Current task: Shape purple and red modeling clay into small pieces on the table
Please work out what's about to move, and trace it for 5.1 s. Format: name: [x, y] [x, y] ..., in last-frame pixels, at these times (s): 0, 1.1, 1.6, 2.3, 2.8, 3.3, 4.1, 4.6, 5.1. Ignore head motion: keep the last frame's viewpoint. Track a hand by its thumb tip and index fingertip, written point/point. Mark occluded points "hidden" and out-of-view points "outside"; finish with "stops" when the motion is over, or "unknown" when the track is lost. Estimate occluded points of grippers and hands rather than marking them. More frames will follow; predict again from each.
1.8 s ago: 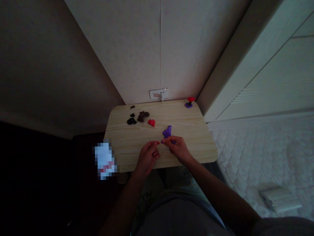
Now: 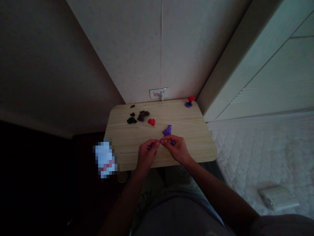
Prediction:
small piece of purple modeling clay: [160, 141] [150, 148] [151, 147] [153, 145] [154, 143] [158, 141] stops
left hand: [161, 141]/[160, 143] [159, 140]/[159, 145] [154, 140]/[153, 144] [153, 143]/[157, 140] [153, 140]/[159, 140] [157, 141]/[159, 141] [160, 143]/[161, 144] [156, 140]/[158, 147] [157, 142]/[156, 144]
right hand: [160, 141]/[160, 142] [163, 137]/[164, 142] [167, 131]/[165, 136] [164, 136]/[162, 137] [155, 149]/[153, 143] [159, 143]/[157, 140] [160, 145]/[160, 145] [160, 142]/[161, 146] [161, 141]/[162, 144]

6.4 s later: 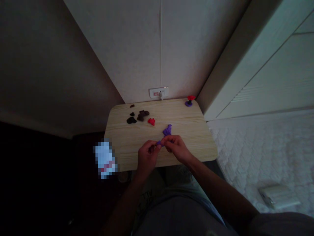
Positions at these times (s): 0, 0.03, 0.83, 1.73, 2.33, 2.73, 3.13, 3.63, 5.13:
left hand: [161, 145]/[161, 147] [161, 145]/[160, 147] [160, 142]/[160, 145] [162, 144]/[159, 149] [161, 142]/[161, 143] [158, 141]/[157, 142] [157, 143]/[158, 141] [154, 140]/[154, 141] [159, 143]/[158, 142]
right hand: [161, 142]/[162, 145] [161, 142]/[162, 145] [158, 143]/[159, 144] [160, 142]/[162, 146] [163, 138]/[168, 145] [166, 135]/[164, 138] [163, 142]/[163, 137] [161, 143]/[161, 140] [159, 145]/[160, 141]

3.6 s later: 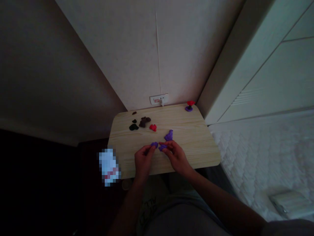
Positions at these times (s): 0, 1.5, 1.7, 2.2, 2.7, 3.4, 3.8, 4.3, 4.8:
left hand: [155, 146]/[155, 147] [161, 149]/[159, 148] [161, 150]/[158, 148] [160, 147]/[158, 144] [161, 148]/[159, 147] [158, 149]/[159, 147] [163, 151]/[164, 150] [161, 146]/[156, 147] [155, 150]/[153, 147]
right hand: [162, 149]/[163, 146] [161, 151]/[161, 147] [161, 151]/[160, 148] [162, 148]/[158, 147] [161, 151]/[160, 145] [159, 152]/[160, 151] [161, 152]/[165, 157] [163, 150]/[166, 151] [157, 154]/[155, 147]

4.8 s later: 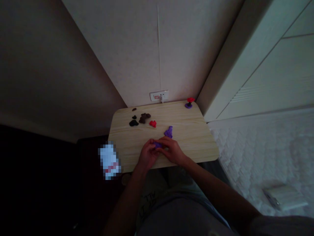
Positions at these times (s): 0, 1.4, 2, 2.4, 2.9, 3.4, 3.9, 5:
small piece of purple modeling clay: [158, 145] [169, 145] [168, 148] [167, 147] [170, 144] [163, 143] [170, 144] [169, 142]
left hand: [155, 145]/[153, 142] [159, 147]/[157, 146] [161, 147]/[160, 147] [163, 145]/[161, 146] [163, 142]/[163, 148] [163, 145]/[161, 143] [161, 144]/[162, 148] [162, 144]/[163, 148]
right hand: [157, 149]/[155, 142] [161, 147]/[162, 144] [162, 149]/[161, 148] [161, 148]/[162, 148] [162, 143]/[163, 149] [162, 143]/[164, 148] [160, 148]/[163, 147] [160, 141]/[163, 146]

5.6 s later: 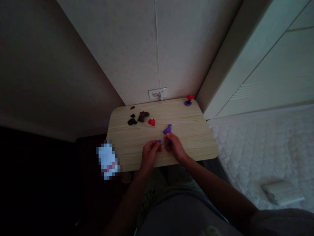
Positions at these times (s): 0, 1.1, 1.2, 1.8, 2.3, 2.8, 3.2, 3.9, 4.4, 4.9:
small piece of purple modeling clay: [167, 142] [164, 144] [164, 144] [159, 143] [151, 144] [153, 145] stops
left hand: [160, 142]/[161, 144] [164, 145]/[162, 143] [164, 145]/[163, 143] [157, 142]/[156, 143] [150, 143]/[151, 140] [161, 139]/[160, 142] [164, 141]/[163, 142] [162, 142]/[163, 146] stops
right hand: [166, 134]/[166, 139] [161, 147]/[161, 141] [160, 147]/[160, 143] [159, 145]/[161, 139] [171, 125]/[167, 125] [172, 129]/[170, 129] [164, 143]/[164, 139] [162, 144]/[164, 146] [161, 144]/[162, 147] [162, 145]/[164, 149]

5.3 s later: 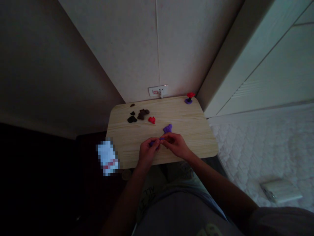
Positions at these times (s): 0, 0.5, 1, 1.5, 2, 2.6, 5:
small piece of purple modeling clay: [154, 142] [158, 142] [161, 142] [160, 143] [157, 142] [158, 140] hidden
left hand: [160, 140]/[160, 141] [156, 141]/[159, 136] [160, 139]/[160, 135] [159, 140]/[157, 134] [161, 143]/[160, 140] [159, 141]/[159, 139] unknown

